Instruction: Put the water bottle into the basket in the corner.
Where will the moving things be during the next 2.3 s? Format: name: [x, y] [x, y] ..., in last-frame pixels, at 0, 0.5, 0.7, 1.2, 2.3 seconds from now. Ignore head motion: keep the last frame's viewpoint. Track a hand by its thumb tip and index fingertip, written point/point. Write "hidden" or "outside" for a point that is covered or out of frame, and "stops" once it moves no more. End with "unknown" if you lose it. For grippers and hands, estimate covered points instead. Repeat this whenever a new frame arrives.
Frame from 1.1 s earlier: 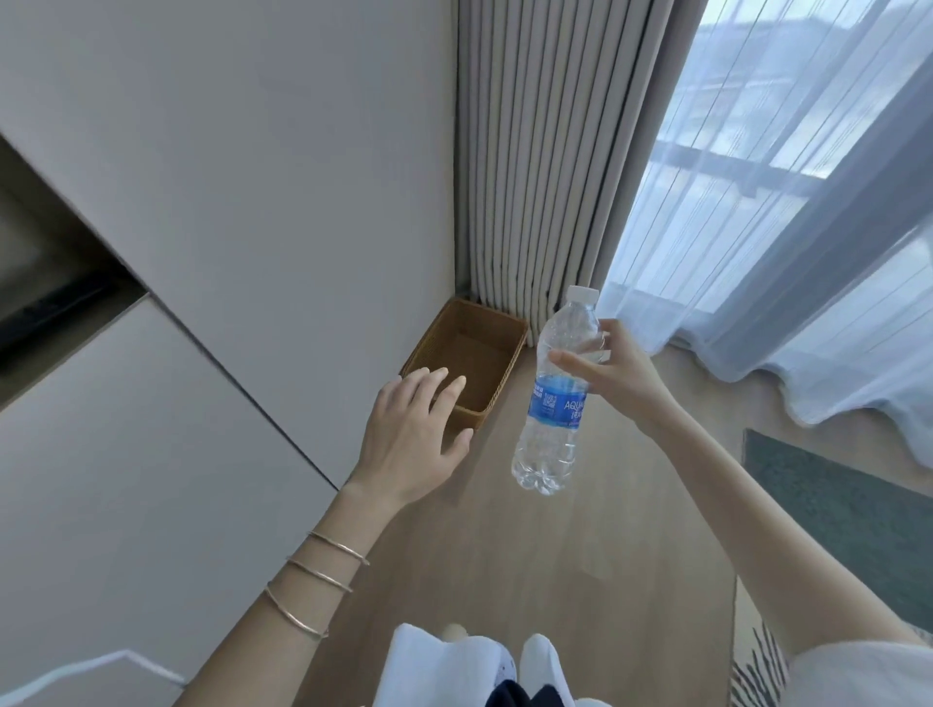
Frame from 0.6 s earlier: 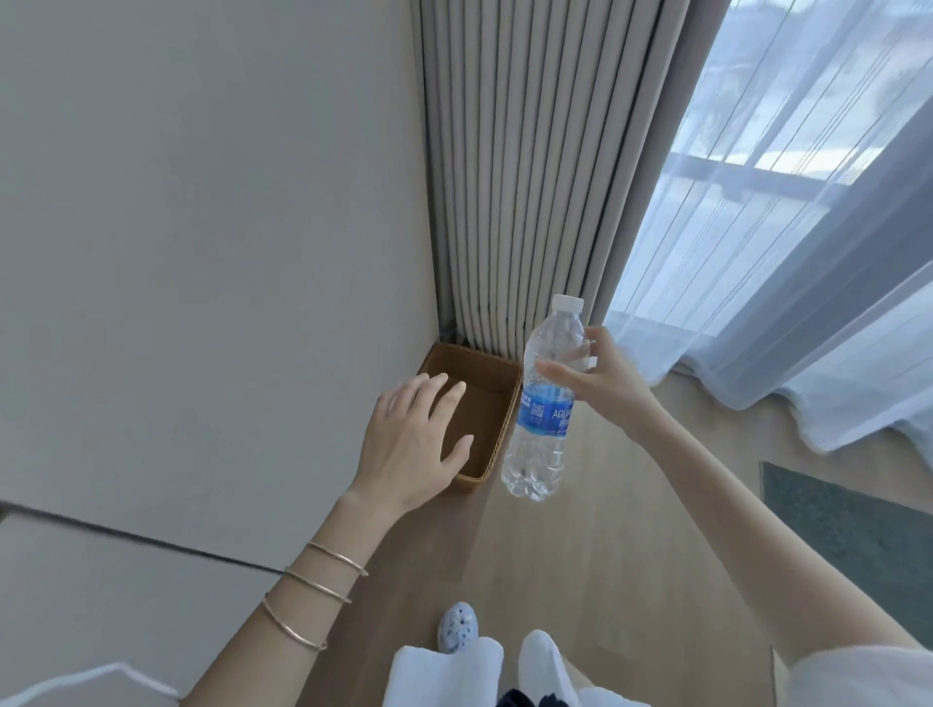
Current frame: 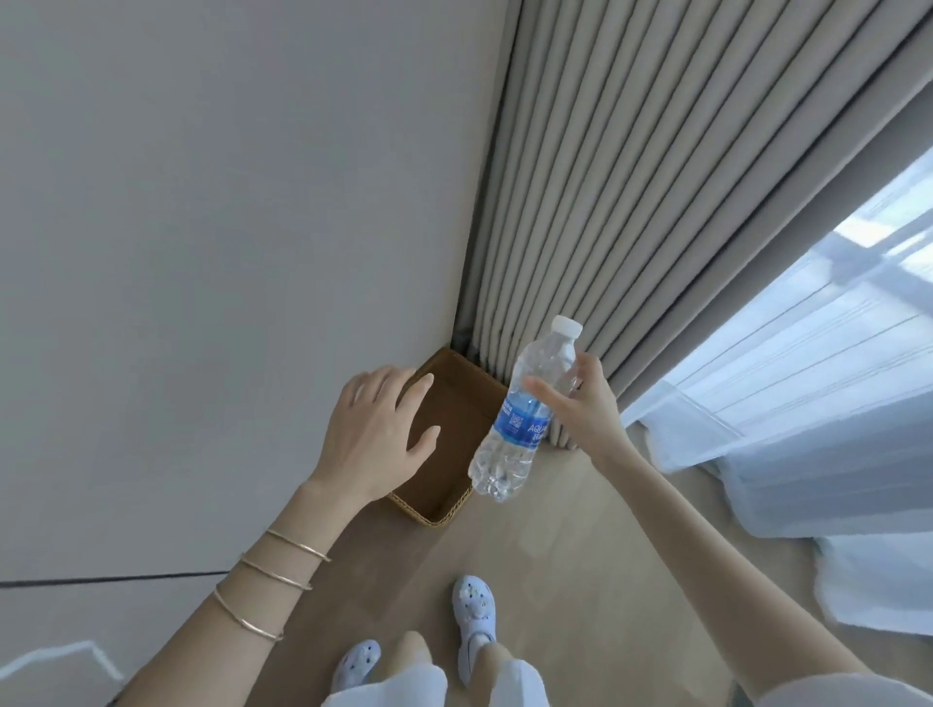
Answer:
clear plastic water bottle with blue label: [525, 411] [481, 427] [463, 437] [443, 455] [444, 451]
left hand: [432, 422]/[419, 388] [424, 464]/[414, 445] [417, 476]/[409, 460] [409, 490]/[403, 479] [425, 461]/[421, 455]
right hand: [526, 377]/[560, 358] [481, 408]/[502, 395] [463, 421]/[483, 408] [441, 439]/[459, 428] [434, 440]/[445, 420]

